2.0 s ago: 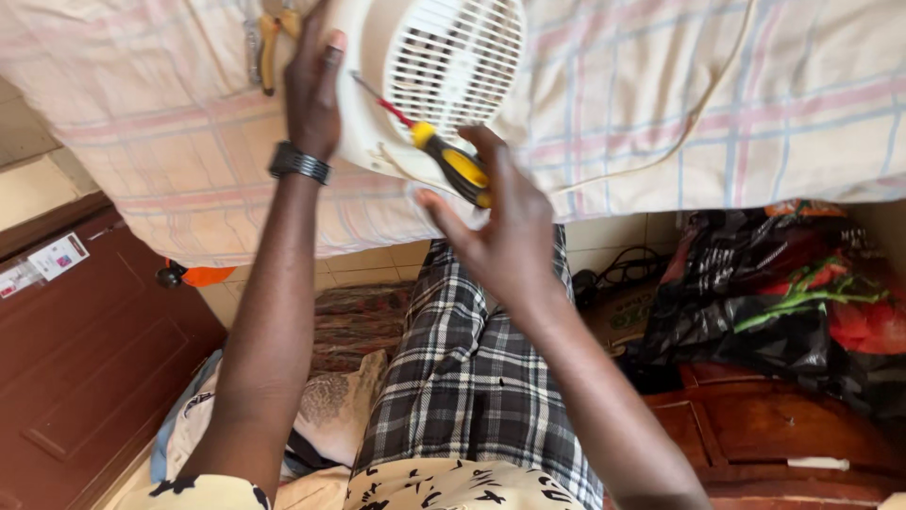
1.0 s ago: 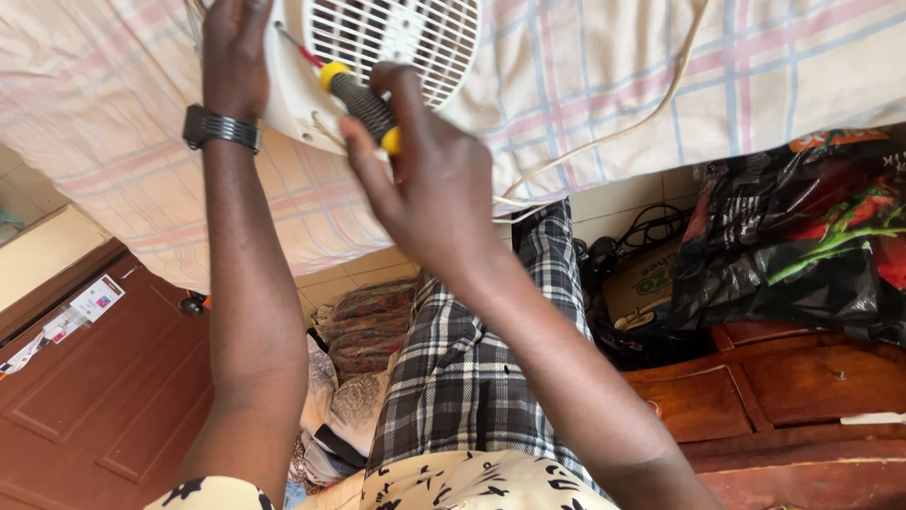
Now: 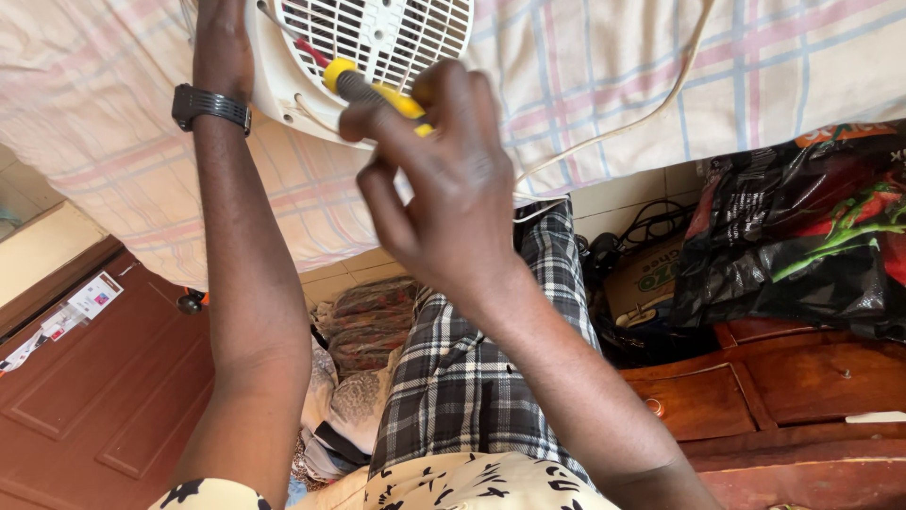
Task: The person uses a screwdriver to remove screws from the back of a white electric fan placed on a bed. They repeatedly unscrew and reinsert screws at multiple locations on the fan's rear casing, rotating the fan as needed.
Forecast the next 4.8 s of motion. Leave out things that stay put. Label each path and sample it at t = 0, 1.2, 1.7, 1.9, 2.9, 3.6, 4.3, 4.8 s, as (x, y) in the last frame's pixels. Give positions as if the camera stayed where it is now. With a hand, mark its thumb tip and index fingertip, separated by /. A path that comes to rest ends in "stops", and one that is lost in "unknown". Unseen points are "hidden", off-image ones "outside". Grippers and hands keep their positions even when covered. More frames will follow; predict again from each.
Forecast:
white electric fan: (361, 35) (472, 65) (507, 74) (505, 84) (494, 79) stops
yellow and black screwdriver with red shaft: (344, 76) (554, 148) (584, 158) (581, 162) stops
left hand: outside (445, 100)/(378, 26) (481, 122)/(433, 59) (480, 126)/(433, 66) (463, 130)/(419, 75) (464, 131)/(420, 75) stops
right hand: (388, 153)/(365, 132) (617, 164)/(618, 151) (643, 162)/(639, 165) (634, 165)/(634, 165) (619, 163)/(622, 159) (609, 187)/(626, 160) (634, 161)/(622, 173) (634, 156)/(628, 172)

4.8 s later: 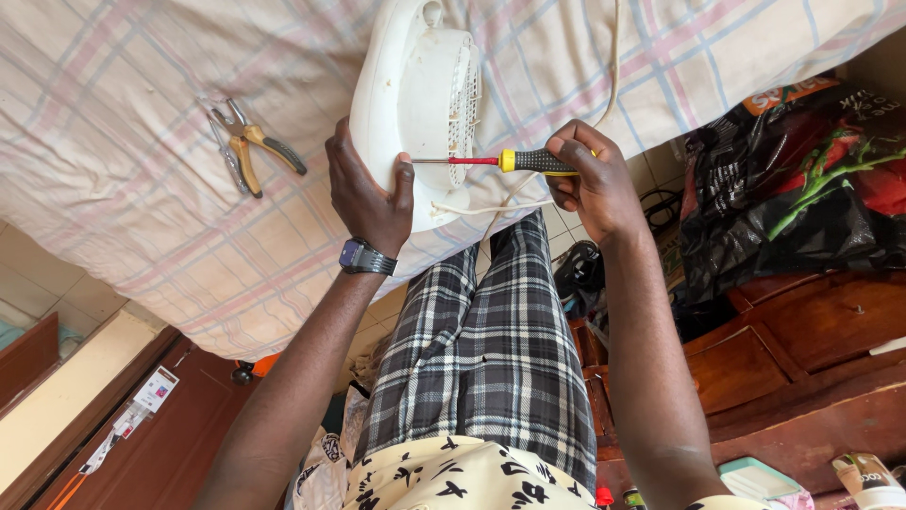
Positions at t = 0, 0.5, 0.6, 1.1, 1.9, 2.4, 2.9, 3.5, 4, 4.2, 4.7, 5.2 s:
right hand: (555, 141)/(556, 158) (556, 143)/(556, 155) (555, 142)/(555, 154) (556, 144)/(555, 158) (542, 173)/(551, 144) (564, 153)/(556, 141) (549, 185)/(547, 156) (544, 166)/(544, 157) (541, 154)/(540, 160) (545, 156)/(544, 163) (548, 146)/(560, 160) (552, 152)/(560, 151)

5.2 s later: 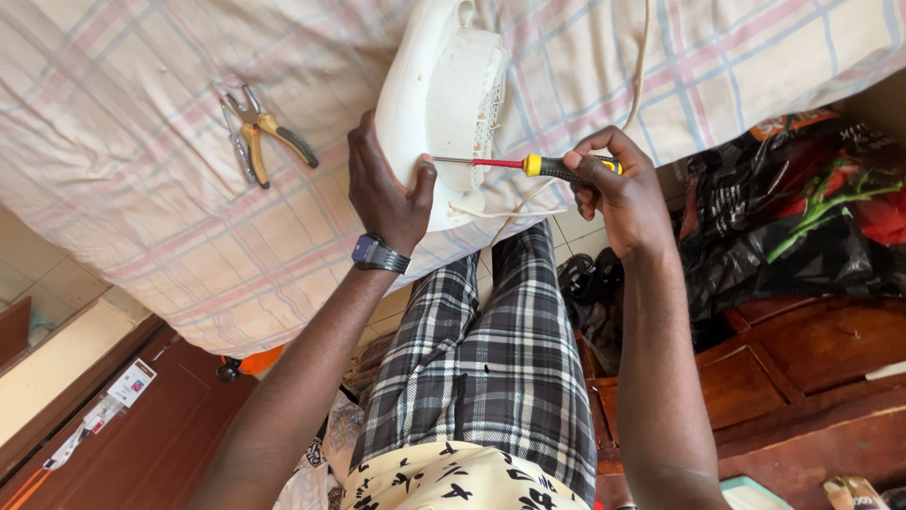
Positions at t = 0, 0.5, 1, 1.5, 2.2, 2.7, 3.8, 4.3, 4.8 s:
white electric fan: (440, 106) (414, 97) (404, 92) (404, 95) (404, 96) (404, 98) (381, 87) (363, 83) (364, 86)
yellow and black screwdriver with red shaft: (529, 166) (496, 149) (486, 147) (488, 150) (481, 166) (483, 150) (422, 157) (347, 145) (373, 148)
left hand: (423, 158)/(372, 106) (393, 145)/(343, 98) (385, 137)/(333, 98) (372, 143)/(334, 100) (371, 146)/(331, 99) (373, 153)/(332, 100) (312, 93)/(300, 63) (269, 71)/(278, 48) (276, 75)/(281, 51)
right hand: (569, 159)/(577, 159) (534, 162)/(542, 139) (521, 150)/(527, 145) (523, 145)/(530, 148) (512, 177)/(524, 184) (510, 171)/(521, 140) (454, 186)/(459, 155) (362, 181)/(375, 148) (398, 167)/(410, 145)

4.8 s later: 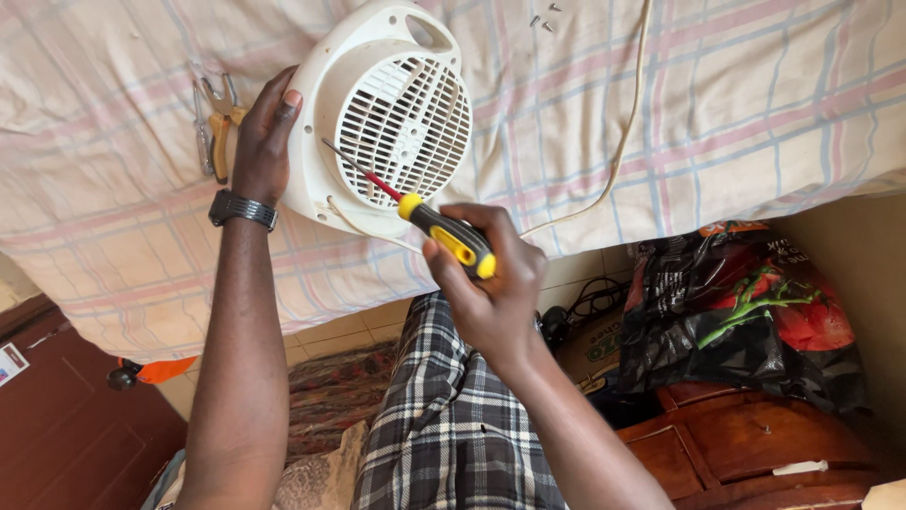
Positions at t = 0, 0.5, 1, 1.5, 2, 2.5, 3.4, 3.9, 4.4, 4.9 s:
white electric fan: (382, 122) (384, 129) (406, 133) (409, 137) (413, 138) (415, 132) stops
yellow and black screwdriver with red shaft: (411, 207) (398, 189) (454, 205) (468, 213) (479, 209) (480, 206) stops
left hand: (296, 93)/(301, 66) (307, 106)/(302, 73) (367, 147)/(327, 93) (376, 157)/(330, 98) (387, 153)/(339, 96) (391, 152)/(344, 99) (383, 170)/(346, 100) (389, 168)/(349, 103) stops
right hand: (434, 232)/(447, 211) (424, 210)/(435, 192) (483, 229)/(476, 216) (495, 246)/(496, 207) (514, 215)/(494, 212) (515, 219)/(498, 200) (535, 211)/(515, 205) (509, 236)/(512, 209) (523, 217)/(508, 221) (535, 216)/(522, 206)

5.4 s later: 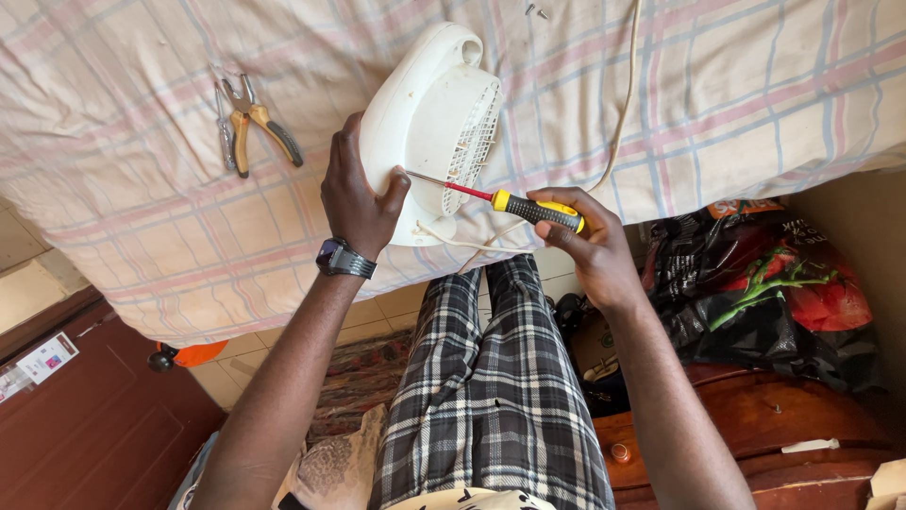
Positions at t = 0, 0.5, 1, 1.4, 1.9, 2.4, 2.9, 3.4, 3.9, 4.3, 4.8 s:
right hand: (535, 225)/(533, 201) (535, 226)/(536, 202) (533, 229)/(536, 202) (536, 222)/(537, 200) (537, 225)/(538, 206) (537, 226)/(544, 197) (549, 204)/(543, 182) (552, 202)/(542, 185) (543, 209)/(536, 196) (543, 208)/(533, 196) (538, 228)/(538, 206)

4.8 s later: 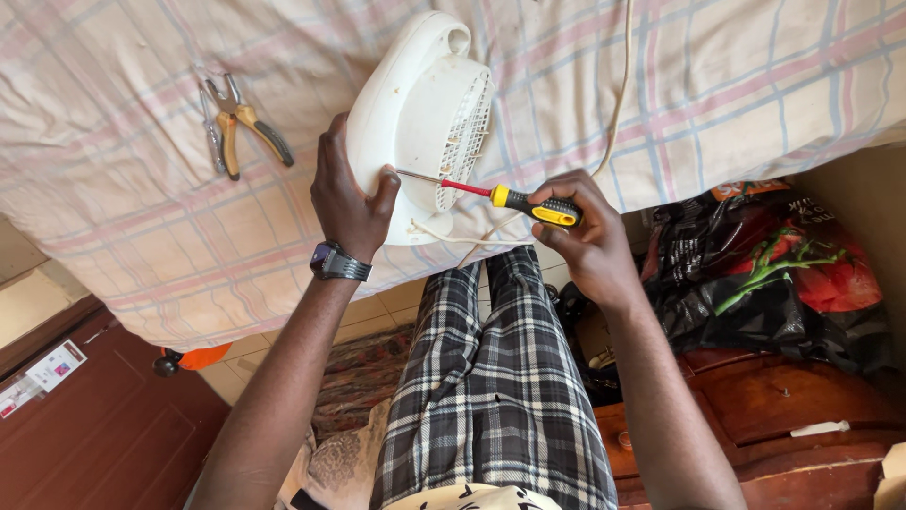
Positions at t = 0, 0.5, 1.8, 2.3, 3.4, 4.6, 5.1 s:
white electric fan: (418, 125) (420, 125) (423, 123) (422, 122) (418, 135) (387, 93) (388, 92)
yellow and black screwdriver with red shaft: (497, 195) (499, 193) (502, 198) (497, 207) (469, 204) (413, 210) (405, 197)
left hand: (387, 169)/(346, 112) (378, 158)/(347, 114) (366, 161)/(350, 113) (387, 165)/(350, 111) (363, 153)/(335, 111) (292, 69)/(299, 49) (293, 73)/(299, 53)
right hand: (533, 222)/(533, 200) (550, 201)/(549, 177) (544, 216)/(545, 197) (539, 230)/(538, 207) (506, 220)/(513, 199) (407, 245)/(437, 215) (409, 239)/(423, 207)

